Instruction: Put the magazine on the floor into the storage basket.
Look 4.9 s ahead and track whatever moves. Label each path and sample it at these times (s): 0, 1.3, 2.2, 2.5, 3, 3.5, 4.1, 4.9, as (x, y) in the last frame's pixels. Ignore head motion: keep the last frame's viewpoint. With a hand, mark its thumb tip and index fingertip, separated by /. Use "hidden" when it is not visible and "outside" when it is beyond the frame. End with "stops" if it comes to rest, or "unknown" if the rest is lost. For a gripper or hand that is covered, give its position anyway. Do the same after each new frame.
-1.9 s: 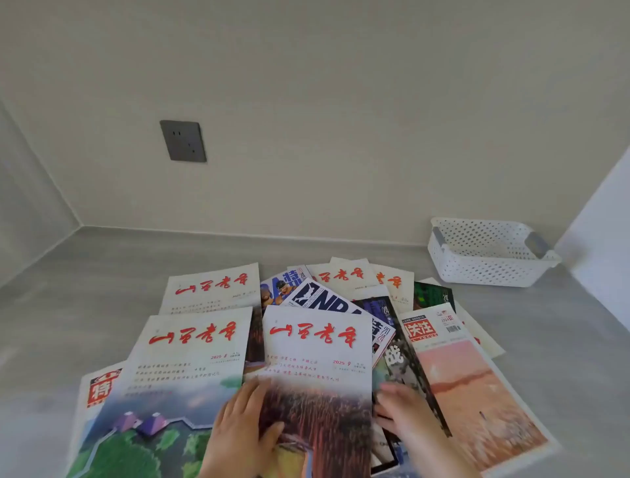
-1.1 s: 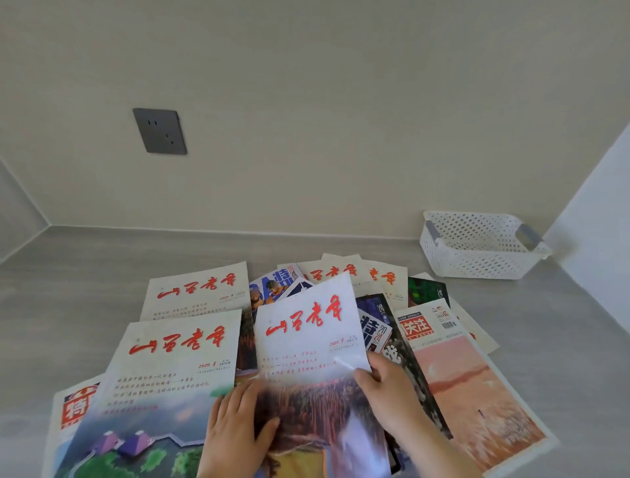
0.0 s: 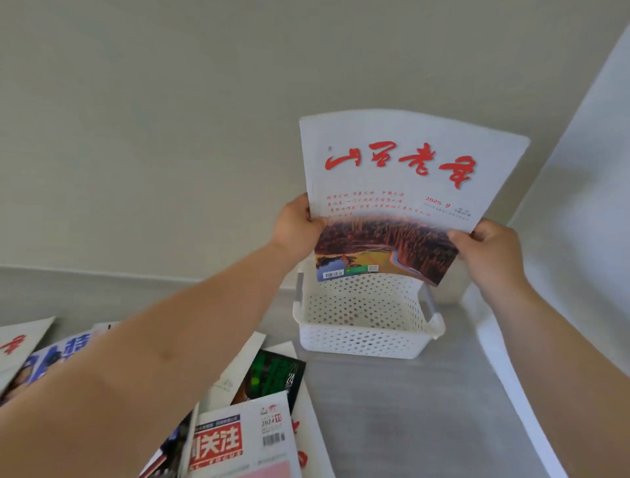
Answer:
white magazine with autumn forest cover: (396, 200) (369, 239) stops
Special Focus magazine with pink field cover: (244, 448) (244, 448) outside outside outside (385, 224) (366, 251) (365, 242)
left hand: (320, 219)/(323, 201) (284, 257)/(283, 254) outside outside outside/(168, 450) (304, 234)/(305, 222) (316, 250)/(322, 252) (311, 237)/(316, 243)
right hand: (448, 229)/(440, 226) (429, 259)/(445, 246) outside outside (388, 434)/(375, 438) (431, 254)/(426, 250) (399, 267)/(395, 261) (388, 271)/(404, 243)

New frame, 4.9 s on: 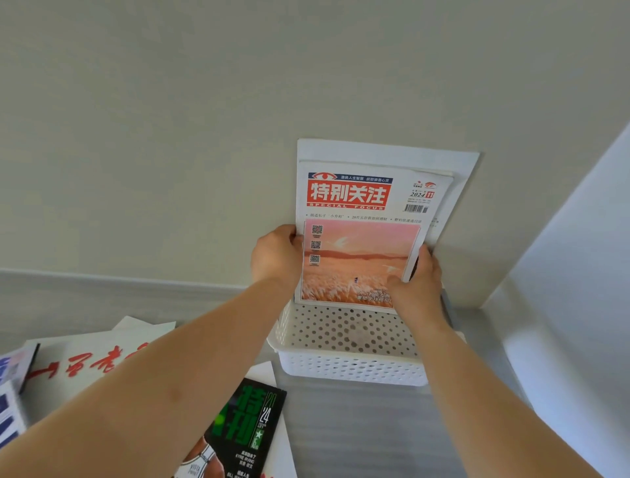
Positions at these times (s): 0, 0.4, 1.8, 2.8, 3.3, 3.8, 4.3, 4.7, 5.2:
Special Focus magazine with pink field cover: (362, 239) (363, 242) (212, 283) hidden hidden hidden hidden hidden hidden
white NBA magazine with big red 3: hidden hidden outside (168, 288) (381, 215) (386, 228) (374, 245) (370, 241) (377, 241)
left hand: (292, 231)/(299, 238) (284, 252)/(280, 243) outside outside (280, 178)/(287, 165) (310, 199)/(315, 190) (303, 218)/(297, 210) (297, 223)/(301, 217) (291, 229)/(280, 212)
right hand: (392, 275)/(414, 237) (397, 284)/(421, 250) outside (327, 333)/(289, 332) (478, 224)/(467, 209) (464, 237)/(455, 226) (440, 244)/(437, 229) (408, 263)/(424, 230) (422, 275)/(440, 245)

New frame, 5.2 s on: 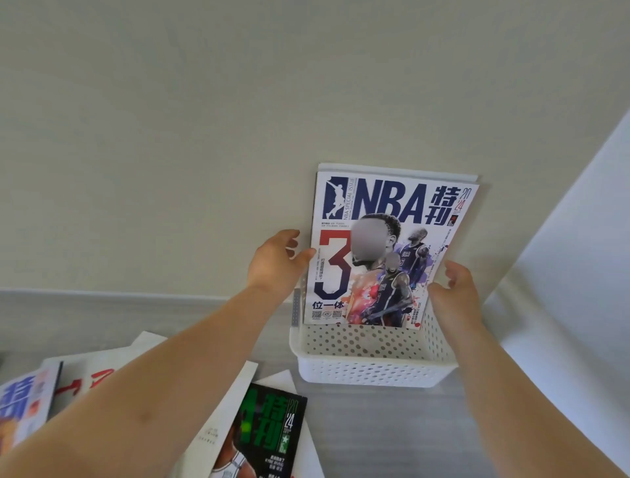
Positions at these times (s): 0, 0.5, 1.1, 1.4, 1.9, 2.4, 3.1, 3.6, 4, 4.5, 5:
white magazine with green lake cover: outside outside outside outside outside outside (316, 252) (402, 243) (382, 236) (381, 255) (391, 252)
left hand: (310, 243)/(298, 228) outside outside outside outside unknown
right hand: (429, 283)/(443, 255) (246, 405)/(236, 375) outside outside outside outside (402, 286)/(397, 273) (467, 268)/(459, 262) (443, 252)/(436, 249) (437, 276)/(434, 264) (428, 283)/(431, 257)

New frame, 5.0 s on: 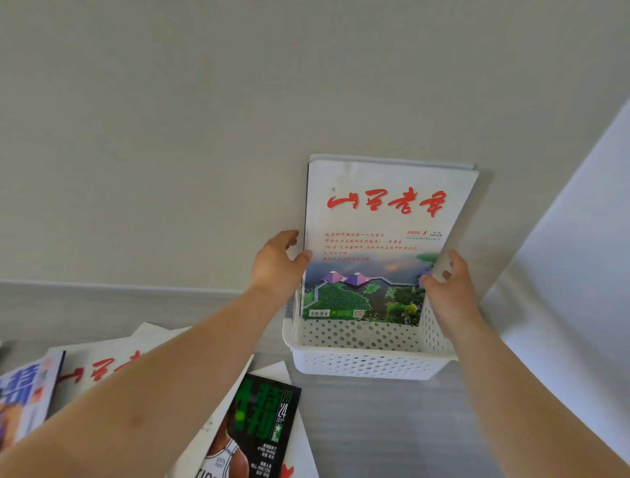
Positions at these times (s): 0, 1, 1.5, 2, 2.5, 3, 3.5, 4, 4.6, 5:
white magazine with autumn forest cover: hidden hidden outside outside hidden outside (424, 212) (381, 251) (376, 245) (380, 248)
left hand: (305, 246)/(295, 227) outside outside outside outside outside (306, 235)/(311, 222) (312, 267)/(314, 263) (307, 250)/(301, 245) (276, 284)/(283, 284)
right hand: (424, 275)/(428, 248) outside outside outside outside (262, 475)/(243, 475) (500, 274)/(498, 261) (437, 281)/(432, 275) (421, 282)/(428, 254) (432, 303)/(443, 275)

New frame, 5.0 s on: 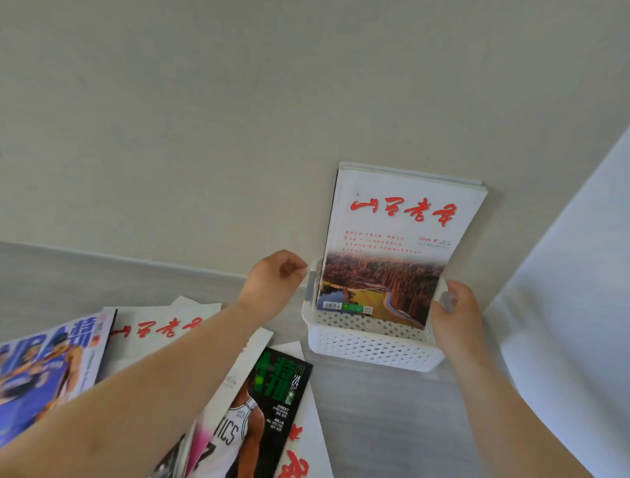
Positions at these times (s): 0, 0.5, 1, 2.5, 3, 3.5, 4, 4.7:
NBA magazine with three players in blue: (44, 375) (44, 375) (102, 424) (124, 367) (285, 303) (402, 215) (393, 261) (390, 252)
left hand: (301, 268)/(307, 268) (9, 461)/(14, 463) outside outside (155, 301)/(156, 284) (324, 219)/(326, 206) (334, 251)/(334, 249) (345, 249)/(337, 222)
right hand: (435, 299)/(448, 276) (243, 399)/(252, 364) (17, 464)/(75, 401) (75, 403)/(67, 387) (315, 338)/(319, 313) (452, 250)/(449, 238) (438, 283)/(436, 269) (422, 273)/(433, 256)

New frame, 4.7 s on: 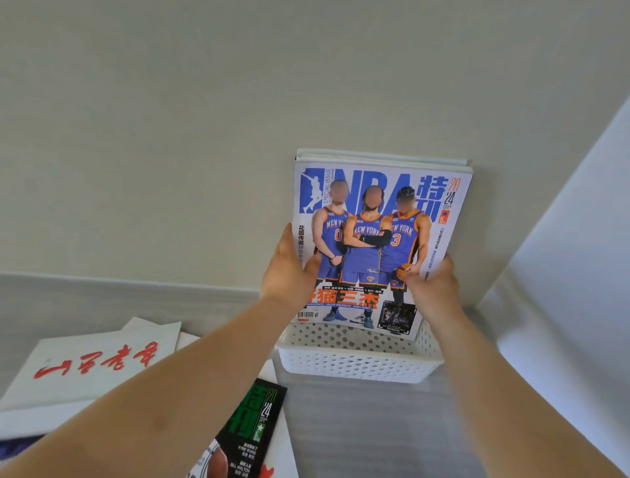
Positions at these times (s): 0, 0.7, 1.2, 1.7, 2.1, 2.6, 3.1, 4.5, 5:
magazine with chained woman cover: outside outside outside outside outside (308, 252) (356, 267) (331, 280) (331, 280)
left hand: (315, 250)/(305, 219) outside outside outside outside (203, 243)/(224, 234) (290, 261)/(289, 263) outside outside
right hand: (406, 271)/(418, 250) (263, 418)/(287, 358) outside outside outside (387, 290)/(376, 278) (411, 288)/(401, 283) outside outside

